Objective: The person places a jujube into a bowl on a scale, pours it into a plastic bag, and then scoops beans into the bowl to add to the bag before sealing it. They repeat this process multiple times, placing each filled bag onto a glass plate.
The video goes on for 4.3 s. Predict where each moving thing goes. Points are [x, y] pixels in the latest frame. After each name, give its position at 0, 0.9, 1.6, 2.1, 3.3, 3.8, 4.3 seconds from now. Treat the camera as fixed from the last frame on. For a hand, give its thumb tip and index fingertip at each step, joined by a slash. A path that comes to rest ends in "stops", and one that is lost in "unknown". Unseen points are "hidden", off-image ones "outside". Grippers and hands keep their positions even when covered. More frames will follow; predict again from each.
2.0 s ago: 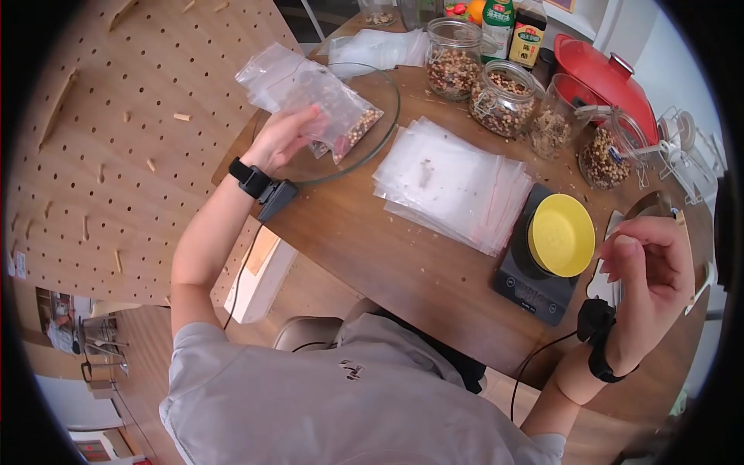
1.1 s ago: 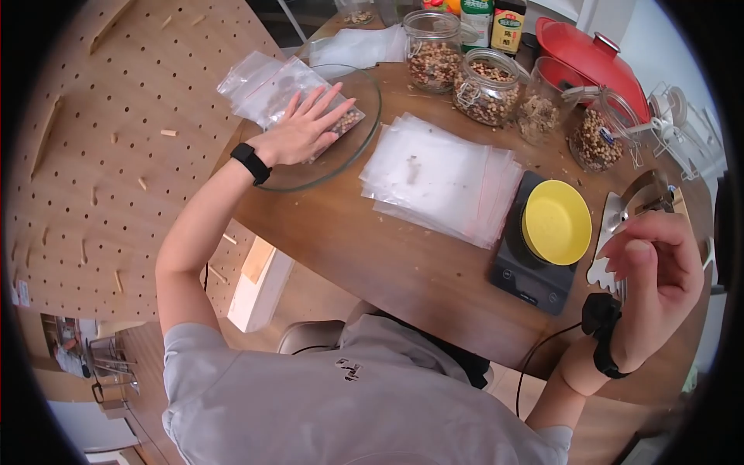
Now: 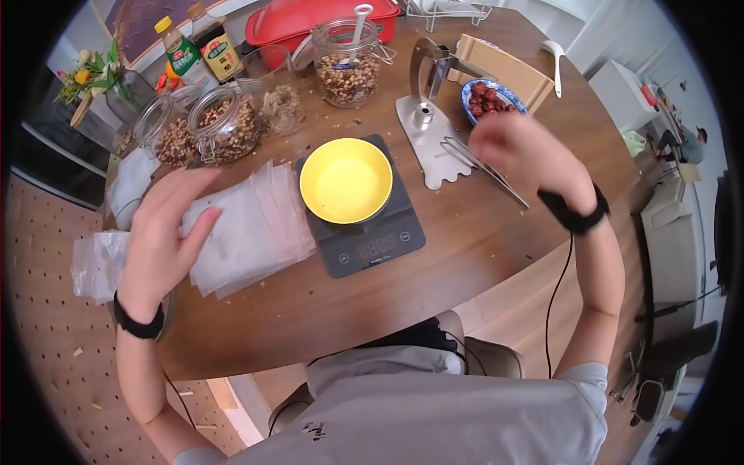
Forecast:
clear zip bag with red seal line: [250, 227] [250, 227] [250, 227] [250, 227] [250, 227] [266, 217] [289, 237]
red jujube: hidden [443, 110] hidden hidden [337, 212] [337, 212] hidden
metal lever jujube pitter: [428, 102] [432, 115] [426, 70] [421, 60] [418, 102] stops
left hand: [212, 213]/[212, 173] [425, 78]/[462, 52] [442, 129]/[484, 103] [450, 108]/[479, 83] [281, 257]/[250, 164] [277, 265]/[246, 171] [302, 276]/[253, 171]
right hand: [480, 151]/[477, 147] [438, 117]/[443, 111] [425, 107]/[427, 90] [431, 102]/[434, 87] [417, 288]/[428, 262] [350, 315]/[351, 290] [275, 262]/[281, 251]

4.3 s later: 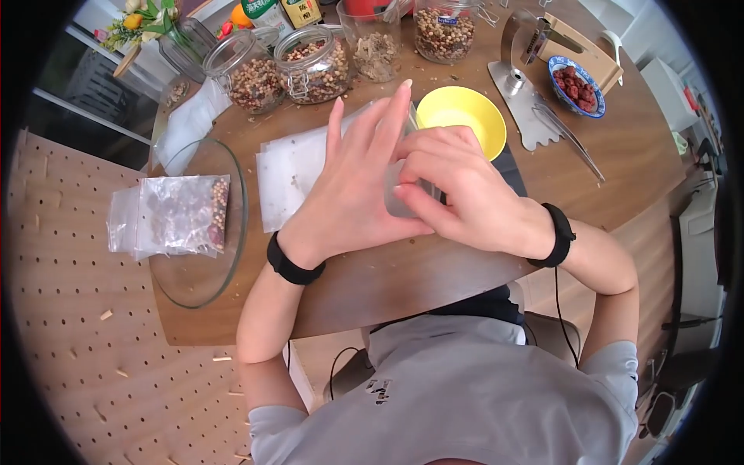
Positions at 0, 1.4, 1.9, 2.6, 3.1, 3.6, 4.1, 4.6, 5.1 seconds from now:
yellow bowl: [462, 120] [473, 127] [417, 86] [460, 120] stops
clear zip bag with red seal line: [395, 180] [392, 155] [381, 141] [380, 133] [365, 126] [366, 122] [369, 123] stops
white long-handled measuring spoon: outside outside outside outside outside outside outside outside [538, 23]
red jujube: hidden [474, 141] [390, 132] hidden hidden hidden hidden hidden hidden
left hand: [424, 217]/[408, 85] [404, 185]/[382, 97] [402, 169]/[342, 74] [396, 166]/[332, 71] [382, 155]/[307, 64] [382, 155]/[308, 62] [384, 160]/[307, 61] [389, 160]/[317, 63] [391, 160]/[318, 61]
right hand: [408, 194]/[417, 182] [496, 165]/[509, 141] [456, 146]/[441, 107] [484, 153]/[497, 137] [486, 168]/[488, 116] [501, 72]/[510, 33] outside outside [626, 44]/[582, 31]

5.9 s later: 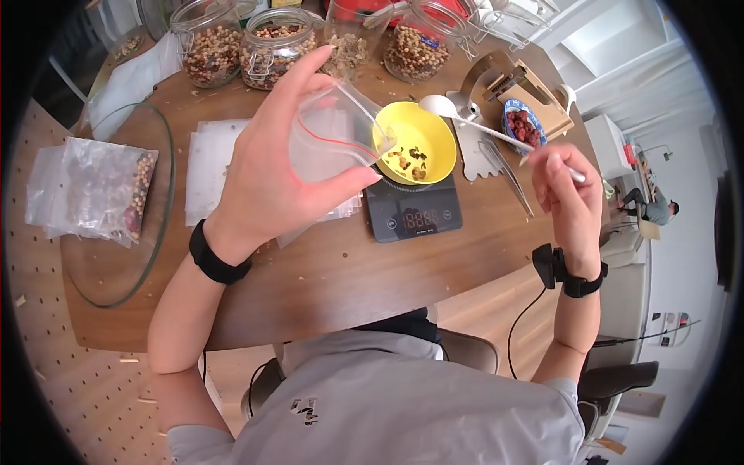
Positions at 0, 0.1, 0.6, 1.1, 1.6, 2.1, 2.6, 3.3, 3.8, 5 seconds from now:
yellow bowl: [414, 143] [414, 143] [414, 143] [414, 143] [414, 143] [414, 143] [450, 142] [389, 85] [428, 128] [409, 137]
clear zip bag with red seal line: [334, 137] [334, 138] [337, 139] [330, 135] [344, 145] [357, 162] [362, 164] [325, 134] [327, 132] [365, 179]
white long-handled measuring spoon: [494, 135] [501, 119] outside [367, 22] [367, 22] [367, 22] [367, 22] [367, 22] [367, 22] [362, 19]
left hand: [356, 174]/[327, 49] [365, 177]/[330, 51] [363, 177]/[326, 47] [350, 167]/[329, 45] [361, 179]/[344, 60] [367, 195]/[366, 84] [362, 193]/[367, 88] [354, 165]/[305, 44] [346, 164]/[308, 44] [376, 202]/[373, 84]
right hand: [552, 154]/[529, 158] [564, 127]/[534, 126] outside [480, 39]/[473, 44] [441, 274]/[465, 255] [434, 213]/[451, 176] [462, 195]/[489, 166] [446, 152]/[440, 145] [448, 169]/[460, 153] outside

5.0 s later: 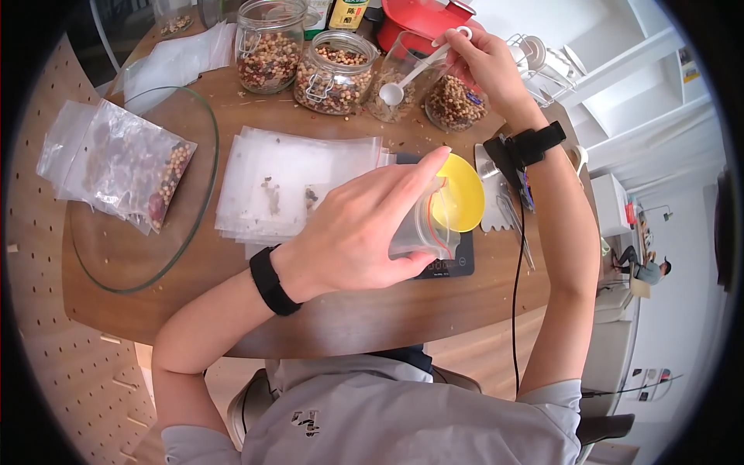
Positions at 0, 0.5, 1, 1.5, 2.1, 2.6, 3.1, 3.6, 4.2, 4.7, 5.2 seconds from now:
white long-handled measuring spoon: [423, 66] [420, 54] [422, 60] [423, 47] [427, 48] [414, 65] [427, 47] [431, 65] [426, 70] [422, 74] [433, 68]
right hand: [448, 36]/[436, 49] [429, 30]/[423, 42] [431, 31]/[428, 43] [437, 20]/[430, 29] [452, 18]/[443, 28] [409, 40]/[416, 53] [450, 16]/[450, 28] [440, 39]/[445, 43] [437, 44]/[440, 53] [437, 42]/[436, 53] [466, 41]/[459, 49]

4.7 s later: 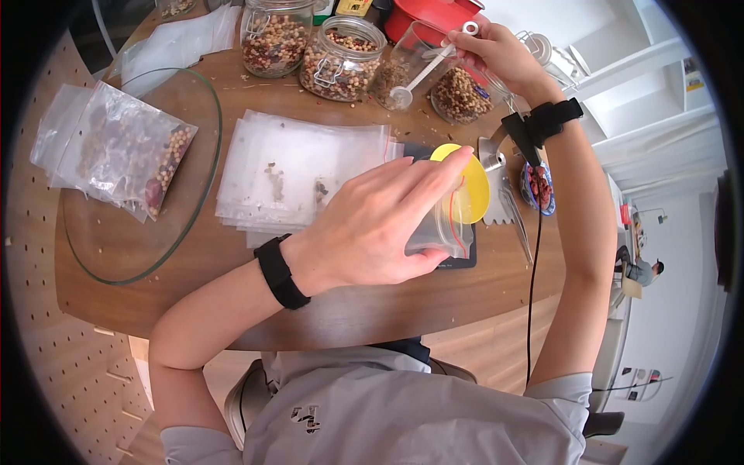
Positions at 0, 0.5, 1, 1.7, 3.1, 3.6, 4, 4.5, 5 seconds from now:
yellow bowl: [462, 185] [462, 185] [462, 185] [462, 185] [462, 185] [462, 185] [462, 185] [462, 185] [483, 197]
clear zip bag with red seal line: [437, 226] [439, 228] [441, 230] [447, 225] [450, 201] [405, 179] [406, 200] [415, 206] [421, 202]
white long-handled measuring spoon: [432, 65] [443, 60] [459, 51] [533, 77] [402, 46] [376, 57] stops
left hand: [431, 242]/[470, 146] [432, 244]/[470, 147] [435, 245]/[474, 149] [434, 253]/[475, 150] [440, 240]/[468, 108] [390, 199]/[432, 104] [386, 215]/[435, 148] [400, 227]/[438, 147] [409, 227]/[443, 149]
right hand: [451, 34]/[448, 45] [479, 35]/[471, 42] [516, 44]/[504, 45] [592, 109]/[579, 105] [462, 43]/[465, 38] [485, 304]/[497, 293] [458, 310]/[480, 290] [461, 276]/[485, 242] [484, 242]/[506, 230]

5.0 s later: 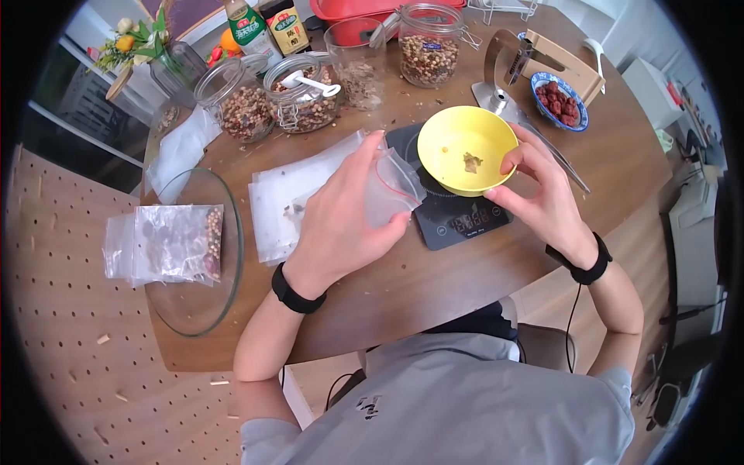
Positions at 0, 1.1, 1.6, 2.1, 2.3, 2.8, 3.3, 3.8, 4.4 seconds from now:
yellow bowl: [467, 150] [435, 114] [452, 145] [446, 155] stops
clear zip bag with red seal line: [389, 188] [367, 185] [342, 194] [356, 197] [355, 201] [349, 222] [354, 215] [361, 199] [355, 187]
white long-handled measuring spoon: [312, 84] [312, 84] [312, 84] [312, 84] [312, 84] [288, 66] [309, 58] [334, 53] [516, 147]
left hand: [397, 214]/[380, 133] [397, 211]/[337, 111] [377, 224]/[290, 129] [390, 239]/[316, 122] [387, 245]/[305, 120] [390, 260]/[295, 127] [390, 250]/[303, 126] [388, 236]/[312, 121] [383, 221]/[313, 118]
right hand: [488, 195]/[507, 172] [479, 177]/[496, 164] [473, 182]/[487, 167] [423, 127]/[418, 83] [327, 111]/[316, 78] [265, 71]/[280, 66] [319, 34]/[312, 43] [367, 29]/[349, 37] [575, 156]/[549, 146]

